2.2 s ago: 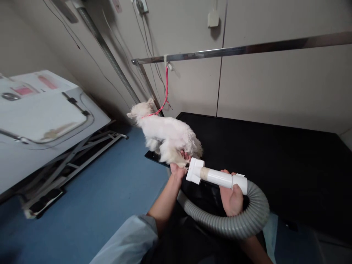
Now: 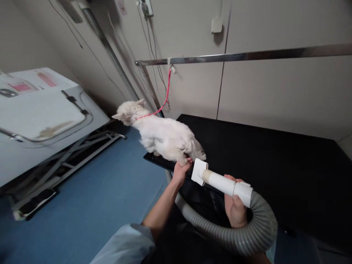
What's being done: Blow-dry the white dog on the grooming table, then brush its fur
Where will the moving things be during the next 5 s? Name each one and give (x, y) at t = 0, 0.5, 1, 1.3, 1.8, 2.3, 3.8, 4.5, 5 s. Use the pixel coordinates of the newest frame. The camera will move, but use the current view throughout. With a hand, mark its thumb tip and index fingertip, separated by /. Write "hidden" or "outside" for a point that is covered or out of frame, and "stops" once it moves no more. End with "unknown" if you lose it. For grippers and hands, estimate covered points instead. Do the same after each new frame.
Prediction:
white dryer nozzle with gray hose: (230, 187) (225, 185) (221, 175) (210, 139) (198, 113) (176, 98) (178, 111) (216, 162) (187, 135)
small white dog: (166, 136) (165, 135) (164, 134) (161, 134) (165, 138) (164, 141) (160, 143) (156, 140) (158, 140)
left hand: (191, 162)/(190, 158) (183, 162)/(183, 172) (180, 156)/(180, 159) (172, 158)/(170, 153) (175, 145)/(173, 145) (153, 126)/(151, 123) (163, 144)/(167, 143) (164, 147)/(168, 144) (164, 148)/(158, 141)
right hand: (234, 195)/(236, 182) (230, 192)/(232, 179) (226, 178)/(227, 168) (212, 140)/(215, 133) (200, 108)/(205, 104) (176, 88)/(180, 89) (177, 102)/(181, 102) (223, 160)/(224, 159) (190, 132)/(193, 130)

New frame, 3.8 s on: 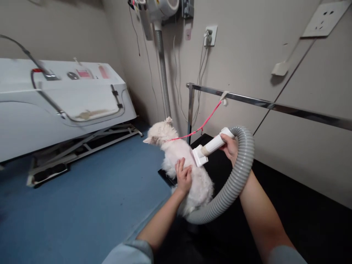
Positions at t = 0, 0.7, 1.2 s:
white dryer nozzle with gray hose: (217, 142) (244, 215) (223, 176)
left hand: (188, 169)/(191, 168) (188, 172)/(191, 170) (186, 173)/(181, 162)
right hand: (220, 135)/(221, 134) (255, 218)/(255, 215) (230, 176)/(231, 171)

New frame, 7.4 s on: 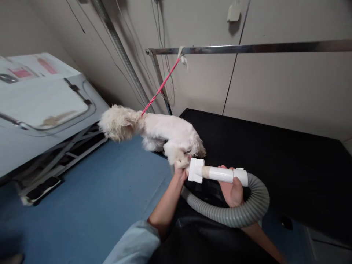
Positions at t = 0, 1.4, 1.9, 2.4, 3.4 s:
white dryer nozzle with gray hose: (227, 175) (228, 176) (221, 144) (217, 148) (214, 137)
small white dog: hidden hidden (158, 132) (158, 134) (162, 125)
right hand: (233, 175)/(232, 170) (236, 176)/(233, 168) (225, 144)/(225, 138) (222, 150)/(220, 141) (216, 140)/(218, 132)

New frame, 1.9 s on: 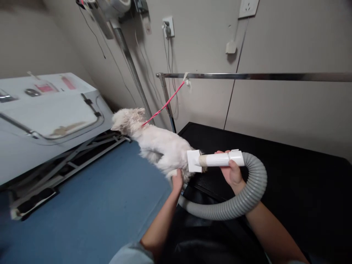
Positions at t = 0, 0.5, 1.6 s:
white dryer nozzle with gray hose: (223, 159) (219, 164) (216, 152)
small white dog: (162, 144) (161, 146) (166, 139)
left hand: (180, 168)/(182, 173) (184, 171)/(174, 170) (186, 162)/(182, 162)
right hand: (227, 160)/(227, 153) (224, 165)/(222, 156) (218, 156)/(220, 147)

